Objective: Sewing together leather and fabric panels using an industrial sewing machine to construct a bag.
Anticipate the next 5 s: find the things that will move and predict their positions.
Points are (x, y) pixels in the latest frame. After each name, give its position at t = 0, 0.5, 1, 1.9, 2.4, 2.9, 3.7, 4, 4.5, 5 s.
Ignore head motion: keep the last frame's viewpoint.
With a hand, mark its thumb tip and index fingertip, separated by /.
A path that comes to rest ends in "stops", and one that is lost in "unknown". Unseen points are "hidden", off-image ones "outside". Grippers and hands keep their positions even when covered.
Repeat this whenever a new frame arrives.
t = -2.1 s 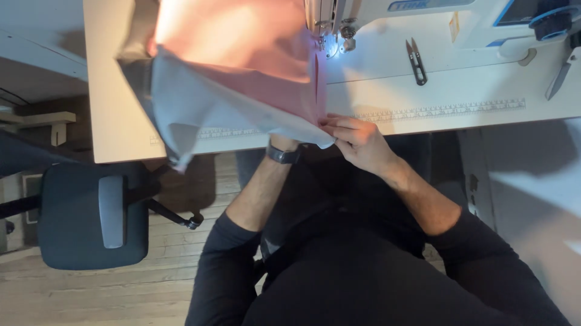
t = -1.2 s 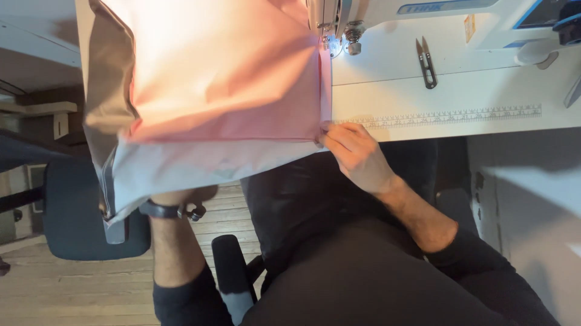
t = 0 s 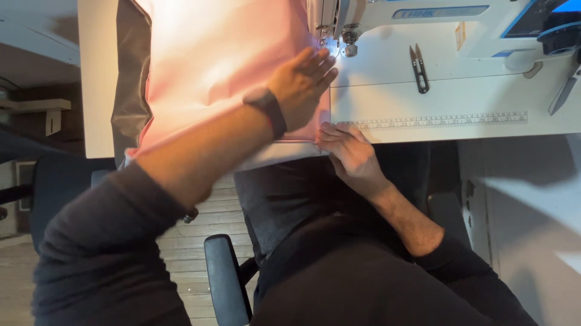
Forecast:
pink, black and white leather bag: (222, 72) (224, 65) (219, 74) (218, 69) (221, 69) (220, 65) (212, 82) (228, 66) (252, 53) (261, 85)
left hand: (313, 96)/(324, 68) (323, 77)/(312, 60) (317, 88)/(311, 31) (315, 93)/(310, 14) (316, 86)/(312, 15) unknown
right hand: (329, 148)/(322, 143) (329, 152)/(321, 143) (332, 151)/(321, 144) (330, 154)/(321, 145) (331, 150)/(322, 142) (327, 155)/(323, 137) (338, 130)/(340, 114) (318, 141)/(323, 133) (342, 138)/(334, 127) (317, 161)/(303, 166)

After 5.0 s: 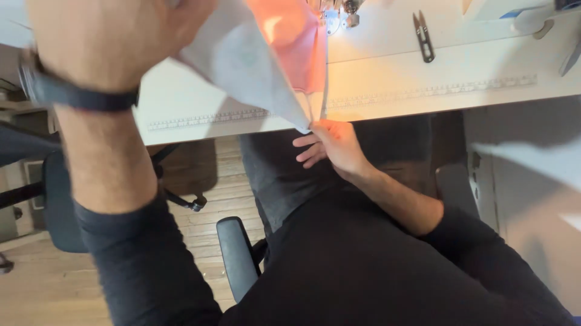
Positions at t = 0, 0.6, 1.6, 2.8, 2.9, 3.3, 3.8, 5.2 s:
pink, black and white leather bag: (254, 45) (214, 56) (210, 58) (215, 48) (215, 47) (213, 49) (211, 47) (203, 25)
right hand: (316, 123)/(303, 130) (321, 121)/(313, 129) (324, 117)/(314, 86) (307, 130)/(315, 82) (308, 131)/(315, 82) (308, 129)/(315, 81) (308, 123)/(316, 75) (303, 91)/(312, 41)

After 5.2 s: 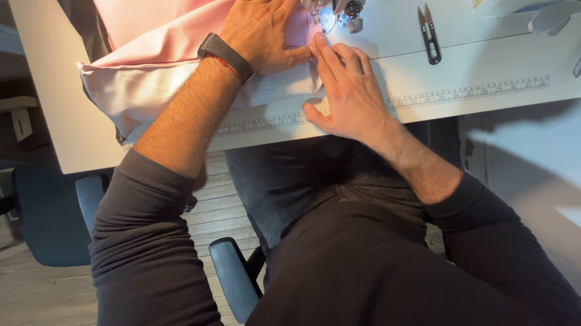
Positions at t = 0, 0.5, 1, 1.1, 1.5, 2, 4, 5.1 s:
pink, black and white leather bag: (186, 36) (179, 25) (183, 15) (184, 13) (186, 8) (183, 11) outside (90, 104)
black thread snips: (429, 35) (429, 35) (429, 35) (429, 35) (429, 35) (429, 35) (429, 35) (245, 75)
right hand: (308, 106)/(318, 49) (310, 101)/(320, 50) (331, 90)/(336, 50) (399, 65)/(418, 29) (474, 64)/(505, 33) (486, 68)/(495, 51) outside/(577, 91) (260, 87)/(253, 71)

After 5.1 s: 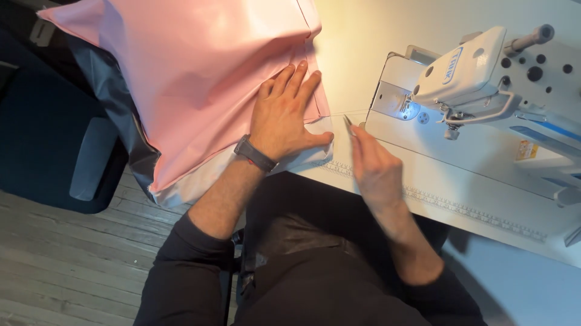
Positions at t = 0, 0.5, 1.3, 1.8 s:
black thread snips: (351, 129) (339, 119) (343, 128) (434, 163)
left hand: (330, 137)/(313, 75) (333, 132)/(319, 68) (332, 136)/(316, 76) (346, 179)/(331, 140)
right hand: (355, 142)/(358, 128) (340, 132)/(342, 117) (340, 135)/(344, 118) (427, 167)/(433, 155)

